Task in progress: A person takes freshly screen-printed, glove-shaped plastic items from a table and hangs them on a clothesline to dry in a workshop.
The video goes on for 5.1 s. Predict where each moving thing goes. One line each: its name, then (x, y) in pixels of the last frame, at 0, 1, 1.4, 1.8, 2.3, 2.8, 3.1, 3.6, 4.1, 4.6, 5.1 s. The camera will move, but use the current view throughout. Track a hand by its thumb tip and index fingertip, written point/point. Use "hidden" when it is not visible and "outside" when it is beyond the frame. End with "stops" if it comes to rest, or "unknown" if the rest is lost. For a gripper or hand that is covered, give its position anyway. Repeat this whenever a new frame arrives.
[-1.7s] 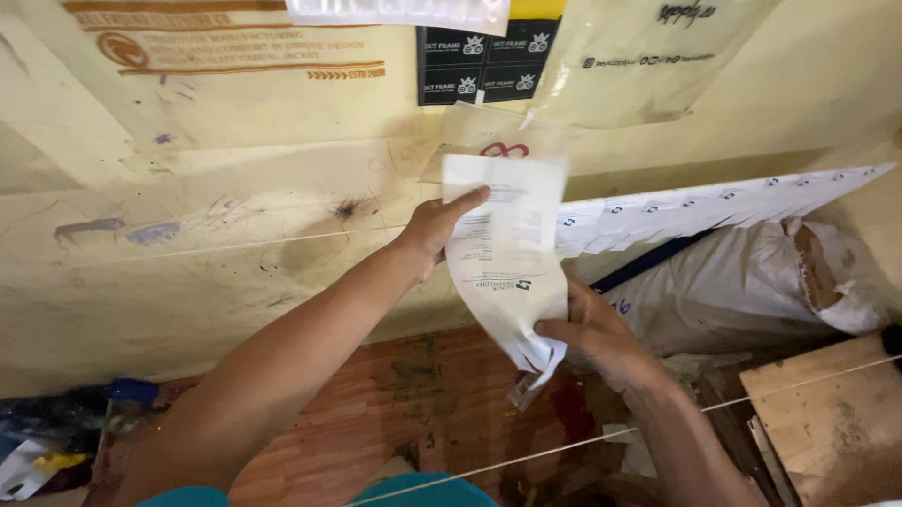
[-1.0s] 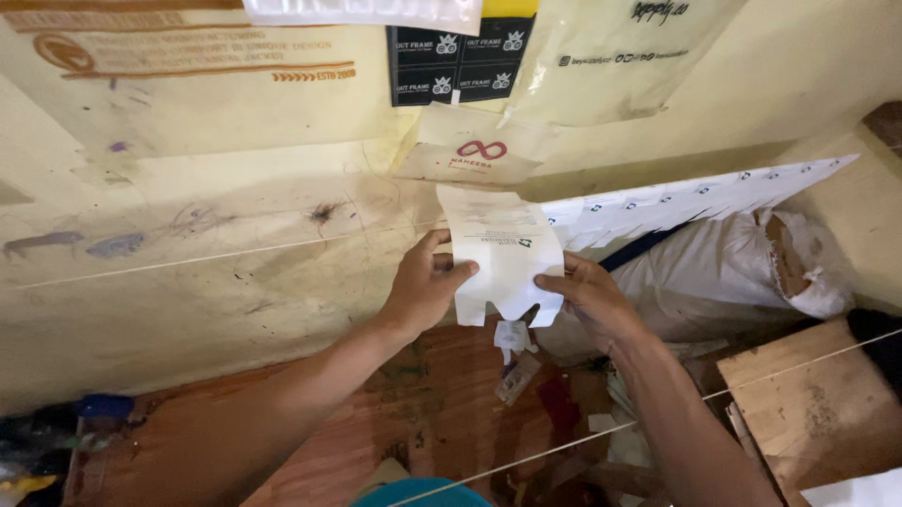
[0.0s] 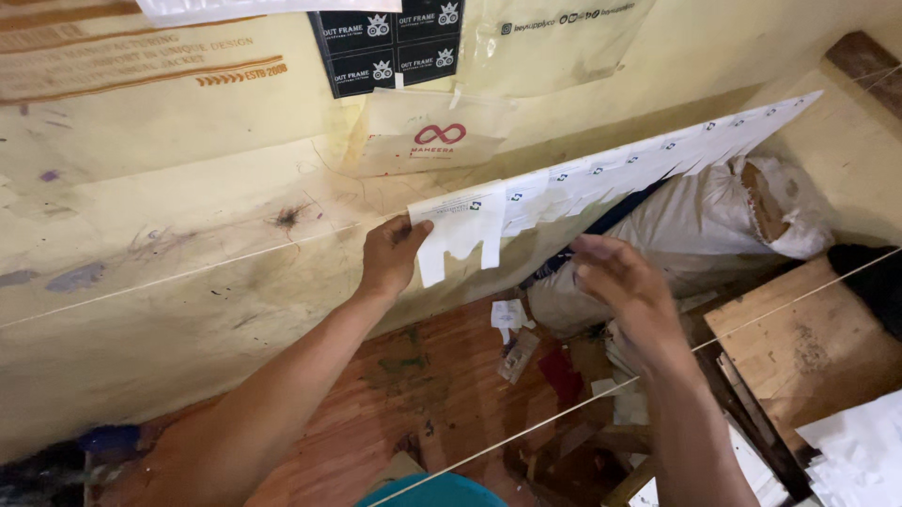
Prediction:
white printed plastic bag: hidden hidden outside outside outside outside outside (437, 346) (406, 232) (412, 262) (413, 246)
left hand: (434, 230)/(431, 229) outside/(679, 500) outside outside outside outside outside (330, 327)/(346, 353) (336, 207)/(356, 216) (383, 266)/(381, 262) (379, 251)/(378, 248)
right hand: (582, 277)/(584, 244) outside outside outside outside unknown

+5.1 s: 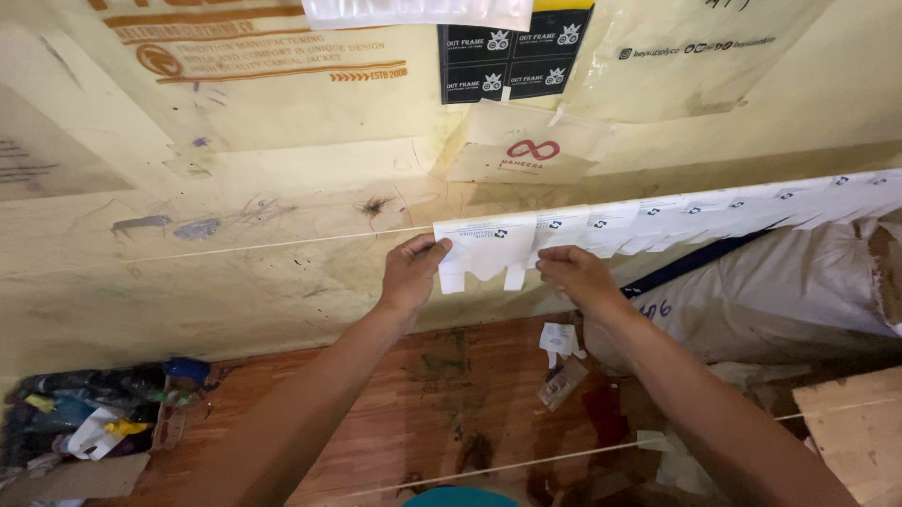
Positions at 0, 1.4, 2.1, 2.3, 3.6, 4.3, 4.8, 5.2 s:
white printed plastic bag: hidden hidden hidden hidden hidden (371, 494) (412, 260) (422, 305)
left hand: (452, 247)/(452, 244) outside outside outside outside (288, 440)/(322, 437) (369, 219)/(377, 216) (387, 287)/(389, 280)
right hand: (539, 269)/(542, 264) outside outside outside unknown

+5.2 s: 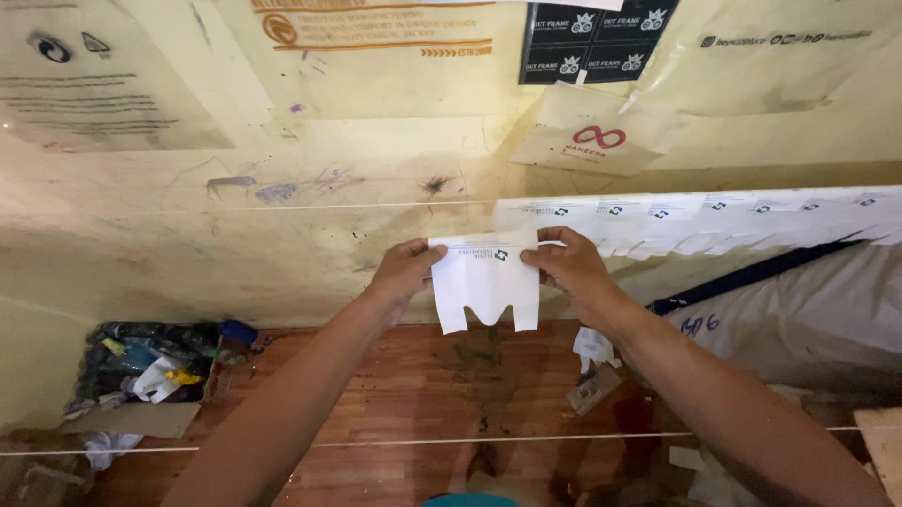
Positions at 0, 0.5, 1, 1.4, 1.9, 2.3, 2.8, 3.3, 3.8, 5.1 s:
white printed plastic bag: (483, 276) (507, 163) (487, 243) (492, 245) (494, 233) (487, 229) (490, 248) stops
left hand: (448, 258)/(450, 253) (446, 126)/(456, 119) (449, 240)/(449, 241) (461, 233)/(460, 233) (457, 231)/(453, 229) (452, 226)/(452, 220) (374, 341)/(393, 299) outside outside outside
right hand: (522, 264)/(534, 245) (556, 128)/(564, 102) (527, 249)/(540, 231) (539, 253)/(548, 241) (555, 256)/(567, 248) (688, 298)/(714, 311) outside outside outside outside

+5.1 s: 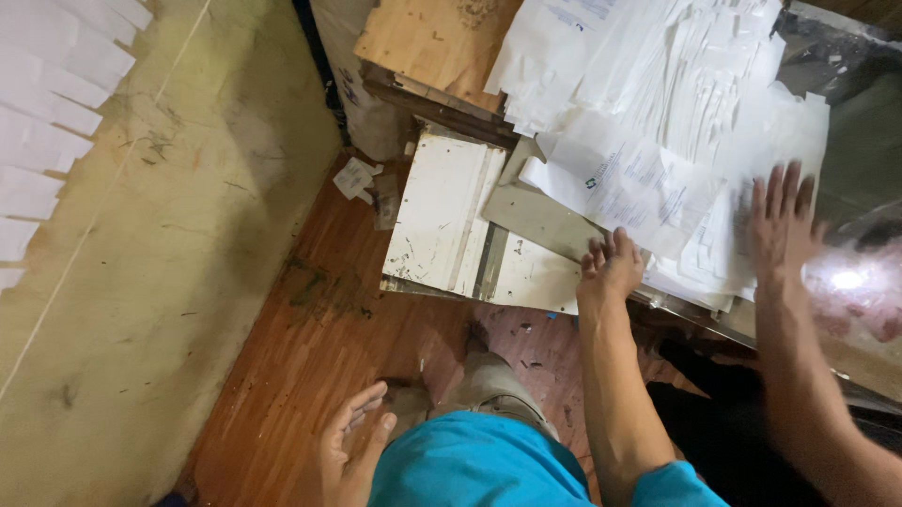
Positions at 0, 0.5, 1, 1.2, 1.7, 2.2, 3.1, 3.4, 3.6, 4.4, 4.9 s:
white printed plastic bag: (627, 183) (618, 198) (453, 239) (210, 319) outside outside outside outside outside stops
left hand: (390, 424)/(383, 394) (427, 403)/(424, 376) (204, 496)/(231, 386) outside/(86, 498) outside outside outside outside outside (301, 483)/(297, 451) (432, 430)/(428, 398)
right hand: (618, 238)/(621, 243) (680, 228)/(677, 224) (484, 231)/(470, 230) (278, 285)/(265, 250) outside outside outside/(9, 235) outside (189, 255)/(190, 264) (387, 413)/(389, 418) (523, 352)/(523, 357)

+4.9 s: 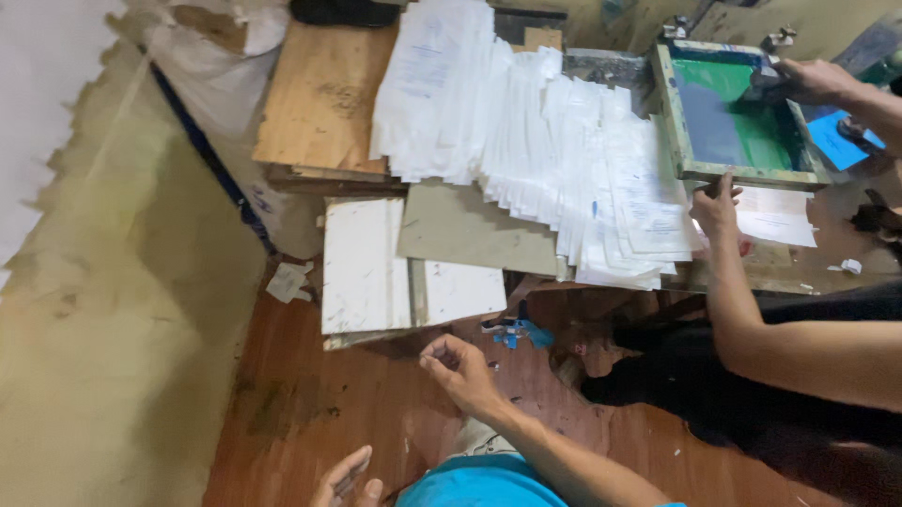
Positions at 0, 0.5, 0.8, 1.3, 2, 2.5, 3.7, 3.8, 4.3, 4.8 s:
white printed plastic bag: hidden hidden hidden hidden hidden (527, 208) (275, 316) (220, 342) (155, 252) (72, 384)
left hand: (375, 489)/(361, 460) (394, 409)/(385, 387) (361, 432)/(354, 410) (312, 449)/(318, 423) (388, 366)/(385, 340) (400, 354)/(392, 332) outside outside/(137, 468) (52, 234)/(37, 208) outside
right hand: (425, 366)/(427, 370) (473, 309)/(472, 305) (446, 316)/(448, 317) (432, 343)/(438, 344) (518, 282)/(518, 282) (553, 259)/(552, 271) (356, 227)/(351, 192) (237, 272)/(190, 217) (118, 140)/(118, 163) (131, 343)/(134, 316)

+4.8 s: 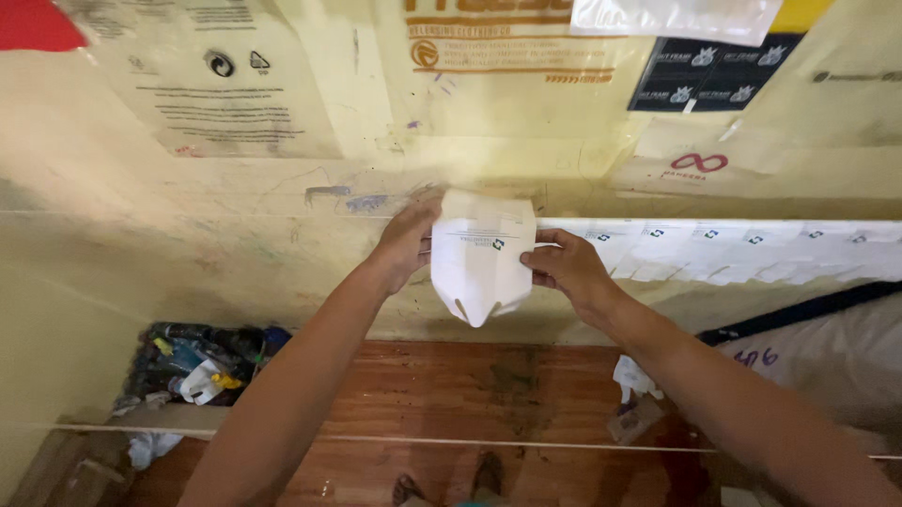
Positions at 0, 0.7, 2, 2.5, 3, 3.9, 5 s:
white printed plastic bag: (483, 256) (345, 227) (271, 248) hidden hidden hidden hidden
left hand: (439, 215)/(437, 211) (305, 228)/(286, 206) (292, 397)/(343, 463) unknown
right hand: (520, 264)/(529, 246) (409, 226)/(429, 216) (675, 402)/(677, 429) (649, 498)/outside outside outside outside

